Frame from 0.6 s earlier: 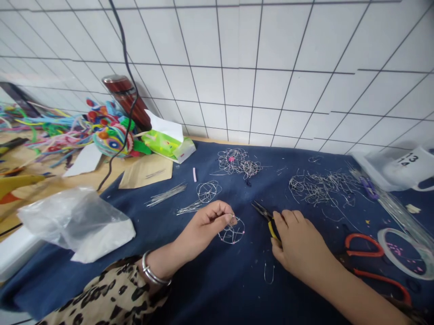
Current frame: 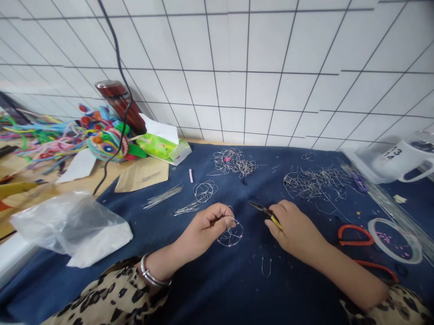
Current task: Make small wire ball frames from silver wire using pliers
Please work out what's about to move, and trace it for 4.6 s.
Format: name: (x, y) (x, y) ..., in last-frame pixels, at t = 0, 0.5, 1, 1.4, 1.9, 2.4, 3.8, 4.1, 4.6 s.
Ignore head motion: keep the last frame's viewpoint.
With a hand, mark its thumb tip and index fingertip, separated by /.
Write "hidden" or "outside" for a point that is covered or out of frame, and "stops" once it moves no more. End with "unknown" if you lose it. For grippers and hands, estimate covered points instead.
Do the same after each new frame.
yellow-handled pliers: (270, 215) (263, 227) (264, 226) (264, 228) (261, 231) stops
right hand: (270, 220)/(269, 213) (260, 232)/(259, 228) (260, 230)/(261, 228) (259, 230)/(260, 229) (256, 238)/(255, 228) (255, 239)/(258, 228) (255, 238)/(261, 242) (255, 239)/(257, 230) (254, 239)/(257, 230)

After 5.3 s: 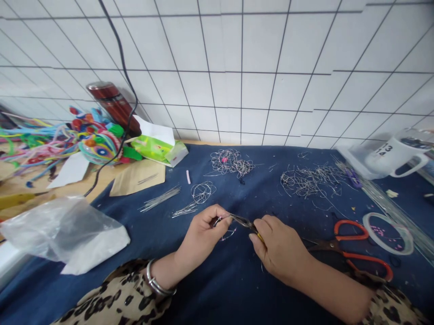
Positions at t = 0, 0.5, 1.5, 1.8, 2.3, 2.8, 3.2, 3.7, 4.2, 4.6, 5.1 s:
small silver wire ball frame: (225, 227) (226, 230) (226, 230) (223, 232) (223, 236) (224, 236) (224, 234) stops
right hand: (254, 235)/(254, 231) (257, 235)/(260, 243) (258, 236)/(257, 229) (258, 237)/(258, 230) (258, 240)/(259, 233) (255, 238)/(264, 245) (255, 236)/(264, 246) (256, 236)/(261, 246) (256, 240)/(257, 238) (256, 239)/(259, 240) (257, 237)/(260, 242)

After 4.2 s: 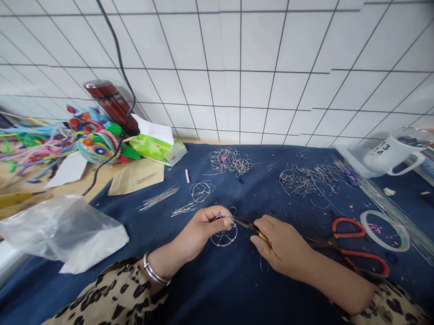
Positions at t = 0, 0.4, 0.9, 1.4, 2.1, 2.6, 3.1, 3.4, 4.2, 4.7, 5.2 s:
small silver wire ball frame: (224, 230) (224, 230) (224, 230) (225, 231) (226, 231) (225, 230) (225, 229) (225, 230) (227, 229) (226, 230) (236, 237)
left hand: (232, 219)/(232, 222) (233, 219)/(232, 223) (232, 219)/(232, 224) (233, 219)/(232, 224) (233, 220)/(232, 223) (233, 219)/(231, 223) (233, 218)/(231, 224) (232, 218)/(231, 224) (234, 221)/(234, 222) (232, 219)/(234, 218) (240, 227)/(239, 230)
right hand: (255, 238)/(255, 236) (255, 237)/(257, 238) (256, 235)/(259, 240) (256, 233)/(261, 243) (257, 232)/(256, 244) (254, 241)/(259, 245) (253, 243)/(253, 233) (253, 242)/(253, 234) (257, 236)/(261, 239) (255, 233)/(255, 230) (246, 235)/(246, 233)

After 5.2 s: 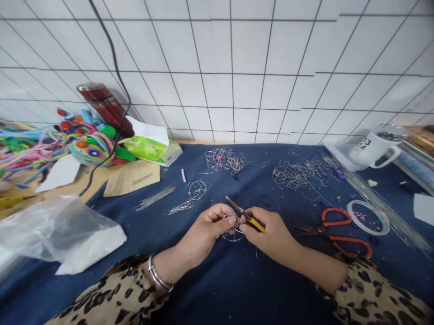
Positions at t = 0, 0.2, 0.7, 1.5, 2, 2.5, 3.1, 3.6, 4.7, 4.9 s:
small silver wire ball frame: (232, 227) (232, 228) (232, 229) (231, 226) (232, 226) (232, 227) (234, 220) (234, 218) (234, 214) (233, 212)
yellow-handled pliers: (249, 218) (249, 218) (249, 218) (251, 215) (251, 216) (251, 218) (251, 218) (251, 218) (254, 217) (258, 208)
left hand: (235, 218)/(235, 221) (236, 219)/(238, 215) (231, 214)/(234, 219) (229, 212)/(232, 217) (227, 214)/(227, 196) (231, 219)/(235, 206) (232, 222)/(234, 217) (232, 221)/(231, 220) (230, 221)/(228, 221) (228, 219)/(227, 217)
right hand: (242, 225)/(241, 224) (243, 226)/(243, 225) (244, 225)/(243, 227) (244, 221)/(246, 225) (245, 222)/(246, 225) (244, 224)/(245, 227) (245, 225)/(245, 226) (245, 227)/(245, 226) (247, 225)/(244, 219) (252, 215)/(249, 208)

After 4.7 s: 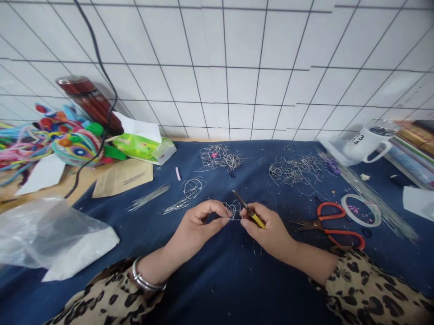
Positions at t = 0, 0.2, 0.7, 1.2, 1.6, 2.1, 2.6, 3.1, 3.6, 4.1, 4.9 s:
small silver wire ball frame: (232, 211) (230, 209) (224, 202) (233, 211) (236, 214) (234, 215) (234, 217) (233, 210) (236, 212) (237, 217) (238, 217)
yellow-handled pliers: (252, 214) (256, 205) (260, 199) stops
left hand: (228, 219)/(226, 219) (226, 216)/(225, 214) (219, 208)/(218, 205) (229, 220)/(230, 216) (230, 225)/(232, 222) (229, 223)/(237, 221) (226, 224)/(237, 224) (226, 224)/(235, 227) (229, 228)/(236, 230) (231, 231)/(238, 235) (231, 230)/(239, 234)
right hand: (245, 222)/(242, 216) (250, 212)/(247, 204) (257, 205)/(259, 195) (245, 226)/(241, 218) (242, 228)/(238, 228) (242, 225)/(238, 226) (241, 229)/(236, 230) (242, 229)/(235, 216) (248, 222)/(247, 215) (241, 239)/(232, 213) (241, 237)/(244, 221)

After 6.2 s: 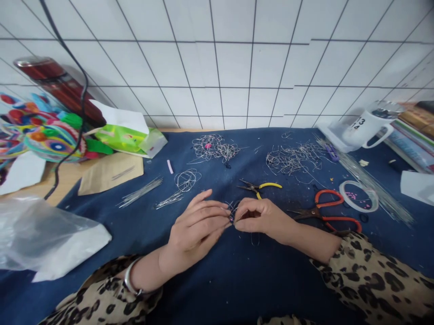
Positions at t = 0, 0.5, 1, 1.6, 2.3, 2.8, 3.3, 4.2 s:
small silver wire ball frame: (233, 212) (233, 214) (229, 218) (230, 219) (232, 216) (231, 220) (230, 219) (222, 213)
left hand: (225, 224)/(232, 223) (223, 220)/(229, 216) (223, 216)/(223, 218) (219, 208)/(220, 211) (229, 219)/(227, 212) (230, 220)/(228, 214) (230, 217)/(227, 214) (219, 212)/(216, 206)
right hand: (236, 228)/(236, 226) (237, 227)/(237, 224) (234, 229)/(232, 227) (235, 223)/(235, 222) (234, 222)/(235, 221) (233, 224)/(233, 222) (233, 222)/(236, 221) (264, 243)/(258, 240)

